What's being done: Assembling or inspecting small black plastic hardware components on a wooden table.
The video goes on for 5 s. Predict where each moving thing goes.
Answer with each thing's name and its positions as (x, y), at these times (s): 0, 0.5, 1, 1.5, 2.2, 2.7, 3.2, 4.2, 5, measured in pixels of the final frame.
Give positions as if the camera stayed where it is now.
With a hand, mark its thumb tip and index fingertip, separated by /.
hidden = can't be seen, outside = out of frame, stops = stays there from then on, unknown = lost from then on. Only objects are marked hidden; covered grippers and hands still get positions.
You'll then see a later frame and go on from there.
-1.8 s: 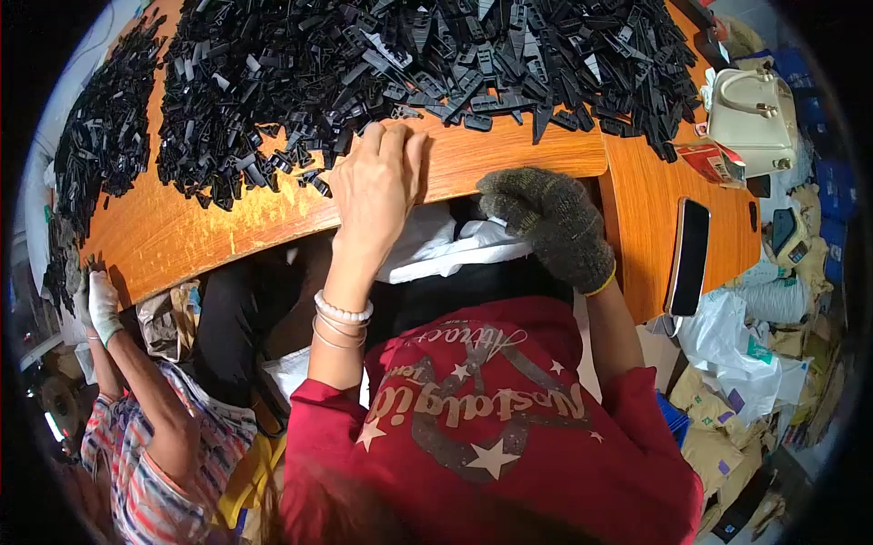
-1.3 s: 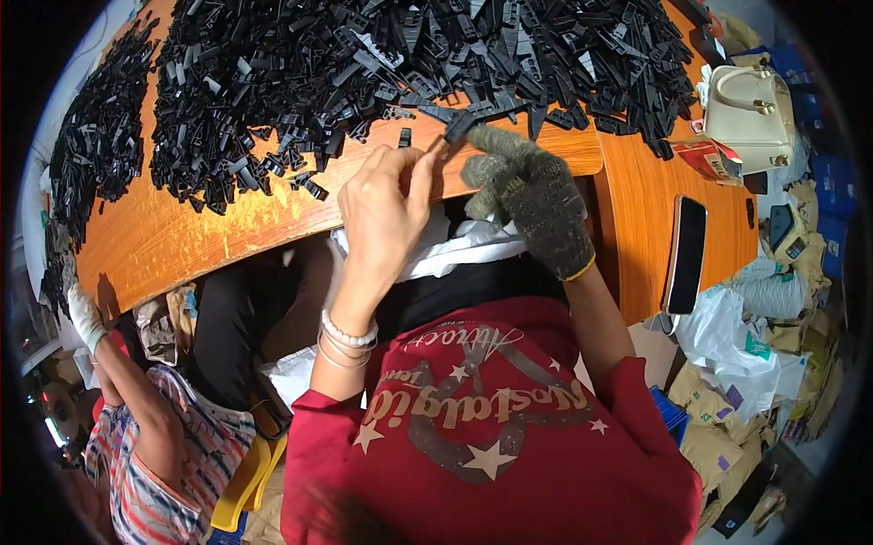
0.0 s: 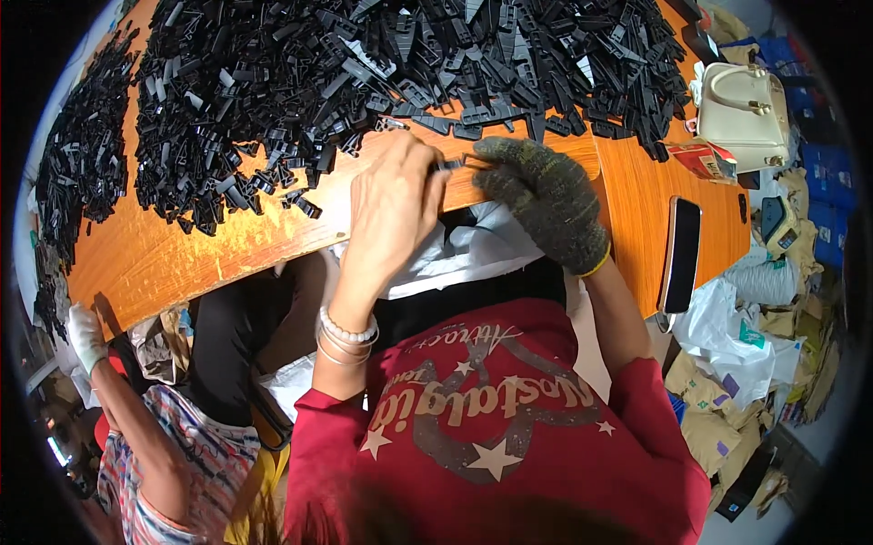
long black plastic piece with loop: (479, 162) (481, 186) hidden hidden (515, 243) (480, 234) hidden hidden hidden
small black plastic clip: (449, 165) (454, 187) hidden hidden hidden (449, 227) hidden hidden hidden
long black plastic piece with loop: hidden hidden hidden hidden hidden (463, 129) (464, 141) (459, 165) (463, 180)
left hand: (442, 175)/(432, 165) (450, 196)/(445, 184) (442, 209)/(447, 176) (485, 208)/(480, 184) (522, 259)/(519, 262) (427, 207)/(436, 221) (428, 152)/(429, 133) (397, 147)/(388, 120) (424, 189)/(421, 174)
right hand: (486, 185)/(487, 155) (495, 207)/(501, 182) (482, 198)/(486, 178) (495, 203)/(510, 195) (529, 256)/(519, 236) (480, 247)/(474, 219) (487, 233)/(484, 203) (470, 191)/(468, 172) (486, 207)/(480, 177)

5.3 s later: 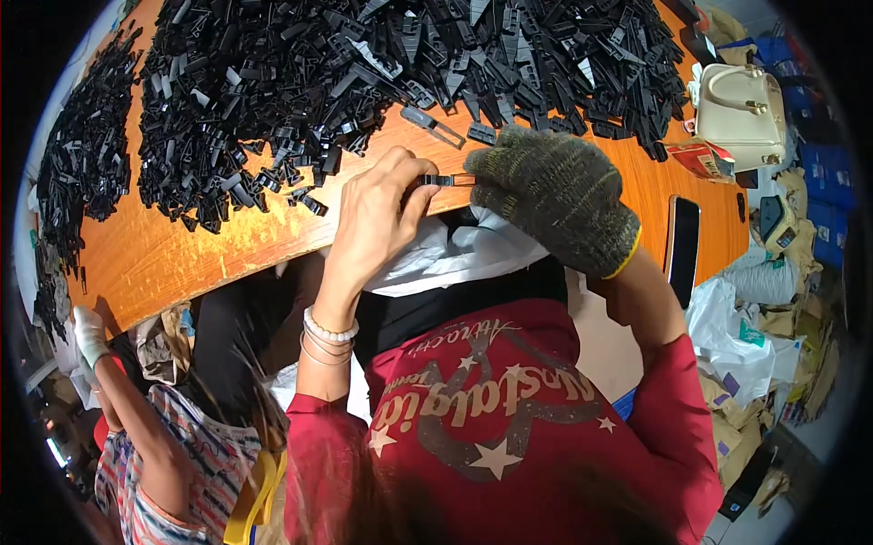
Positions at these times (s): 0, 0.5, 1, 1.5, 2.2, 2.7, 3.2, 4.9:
long black plastic piece with loop: (465, 180) (463, 182) (472, 188) (481, 195) (488, 225) hidden hidden hidden
small black plastic clip: (436, 180) (442, 184) (440, 192) (437, 201) (461, 225) hidden hidden hidden
left hand: (433, 190)/(428, 175) (434, 194)/(428, 183) (437, 208)/(439, 182) (416, 200)/(433, 186) (446, 219)/(451, 249) (415, 134)/(426, 106) (465, 223)/(463, 206) (426, 217)/(425, 199)
right hand: (491, 199)/(480, 165) (499, 202)/(476, 166) (492, 219)/(473, 200) (488, 211)/(479, 182) (490, 243)/(472, 208) (511, 239)/(498, 208) (452, 206)/(455, 154) (454, 219)/(448, 183)

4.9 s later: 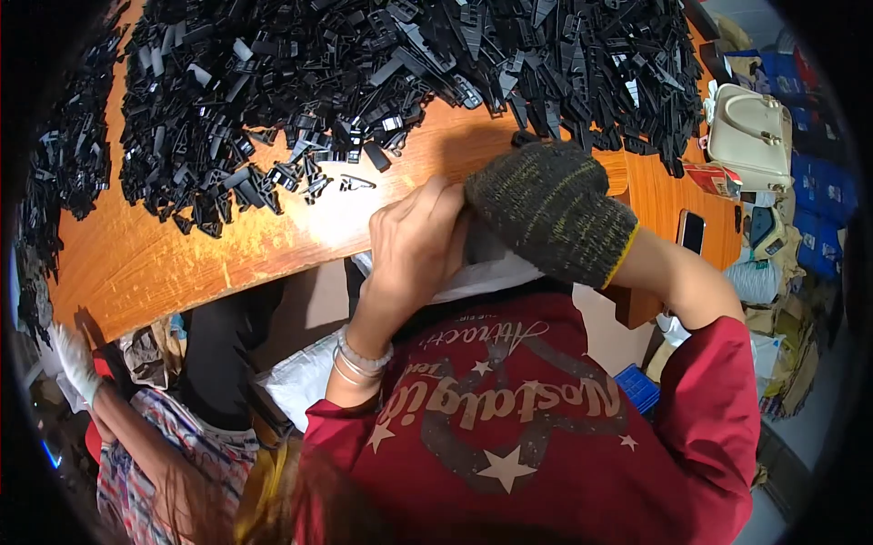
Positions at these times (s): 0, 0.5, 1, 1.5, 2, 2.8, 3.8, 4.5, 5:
long black plastic piece with loop: hidden (511, 208) (525, 224) hidden hidden hidden hidden hidden hidden
small black plastic clip: hidden (475, 208) (499, 222) hidden hidden hidden hidden hidden hidden
long black plastic piece with loop: (525, 139) (525, 139) (525, 139) (530, 164) (521, 170) (506, 181) (491, 183) (517, 237) hidden
small black plastic clip: (356, 183) (356, 183) (356, 183) (356, 183) (360, 186) (486, 182) (477, 184) (498, 236) hidden
left hand: (457, 222)/(460, 204) (451, 209)/(472, 205) (492, 217)/(472, 237) (515, 185)/(508, 164) (352, 196)/(342, 175) (470, 188)/(471, 174) (473, 191)/(473, 178) (512, 129)/(463, 118) (449, 153)/(444, 154)
right hand: (485, 224)/(479, 186) (529, 224)/(518, 179) (529, 242)/(515, 208) (531, 234)/(521, 211) (540, 212)/(534, 167) (517, 202)/(514, 166) (507, 214)/(495, 181) (521, 266)/(508, 237) (508, 215)/(502, 183)

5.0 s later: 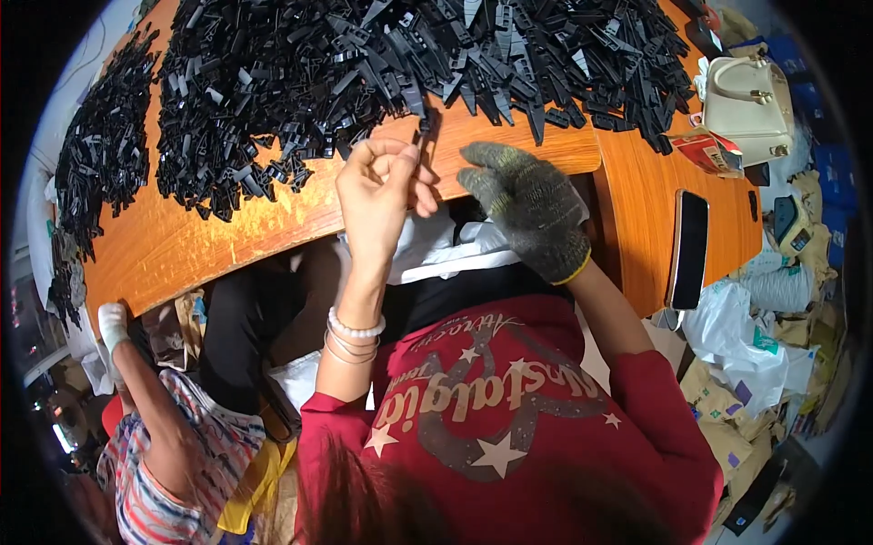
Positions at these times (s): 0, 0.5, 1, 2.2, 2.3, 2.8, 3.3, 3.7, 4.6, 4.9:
long black plastic piece with loop: (423, 129) (462, 164) (465, 159) (447, 179) (443, 179) (450, 195) (457, 212) (492, 230) hidden hidden
small black plastic clip: hidden (350, 153) (369, 158) (424, 179) (426, 181) (443, 196) (459, 211) (472, 223) hidden hidden
left hand: (410, 147)/(410, 149) (359, 161)/(354, 157) (358, 164)/(356, 160) (419, 190)/(415, 178) (418, 190)/(415, 177) (427, 197)/(423, 181) (439, 210)/(439, 207) (444, 137)/(405, 150) (401, 171)/(402, 198) (402, 173)/(404, 198)
right hand: (478, 202)/(466, 171) (471, 207)/(452, 177) (480, 192)/(459, 177) (456, 195)/(451, 168) (454, 195)/(453, 171) (458, 197)/(449, 183) (456, 230)/(448, 195) (480, 256)/(483, 210) (493, 249)/(497, 198) (503, 244)/(506, 189)

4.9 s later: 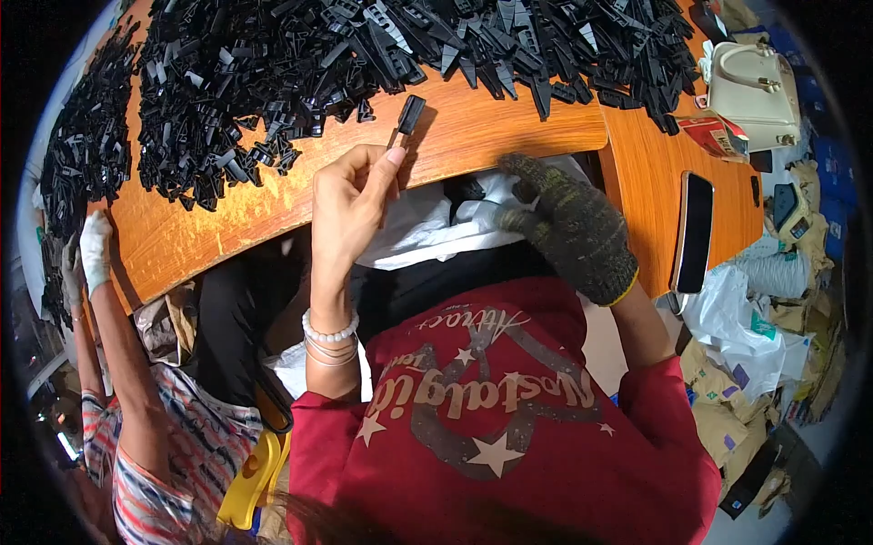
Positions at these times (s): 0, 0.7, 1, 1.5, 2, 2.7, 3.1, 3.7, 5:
long black plastic piece with loop: (408, 120) (483, 146) (487, 138) (457, 133) (453, 135) (448, 138) (463, 156) (487, 185) hidden
small black plastic clip: hidden hidden (431, 136) (431, 135) (428, 144) (433, 141) (432, 149) (460, 190) hidden
left hand: (398, 149)/(400, 175) (380, 112)/(359, 108) (428, 139)/(417, 135) (431, 143)/(422, 130) (430, 149)/(425, 139) (432, 151)/(423, 142) (437, 157)/(428, 149) (437, 188)/(450, 176) (414, 98)/(380, 59)
right hand: (506, 223)/(510, 166) (485, 183)/(473, 147) (484, 156)/(489, 124) (471, 155)/(462, 120) (456, 153)/(453, 124) (461, 144)/(471, 122) (455, 166)/(447, 138) (491, 202)/(473, 168) (483, 209)/(466, 175)

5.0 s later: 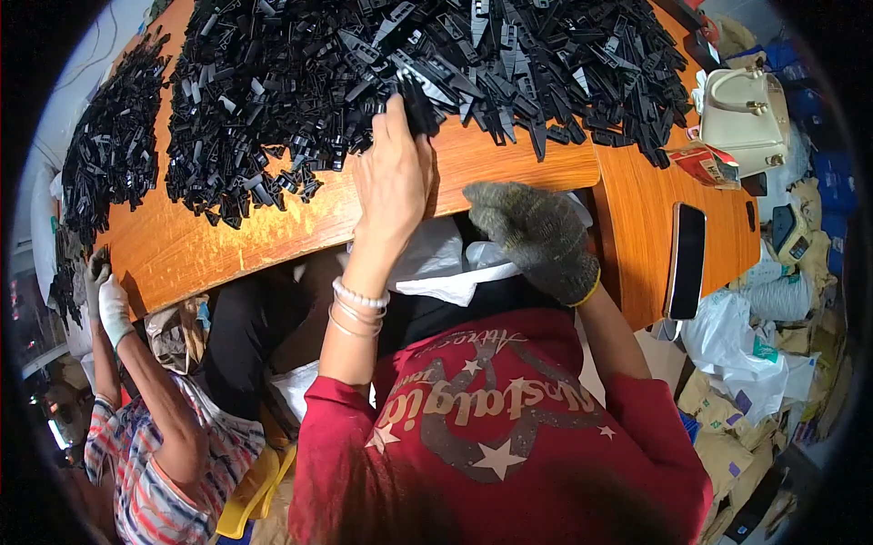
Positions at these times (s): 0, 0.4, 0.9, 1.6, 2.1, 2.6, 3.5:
long black plastic piece with loop: (412, 109) (409, 133) (385, 123) (465, 191) (475, 193) (461, 199) (465, 214)
small black plastic clip: hidden hidden hidden (393, 147) (432, 202) (442, 199) (434, 216)
left hand: (424, 137)/(395, 100) (423, 161)/(398, 150) (382, 163)/(376, 164) (392, 166)/(388, 144) (422, 209)/(415, 198) (435, 206)/(431, 194) (420, 222)/(428, 205)
right hand: (485, 242)/(470, 210) (463, 208)/(444, 179) (463, 210)/(443, 180) (460, 212)/(450, 186) (473, 213)/(463, 184) (477, 217)/(465, 186) (490, 230)/(468, 191)

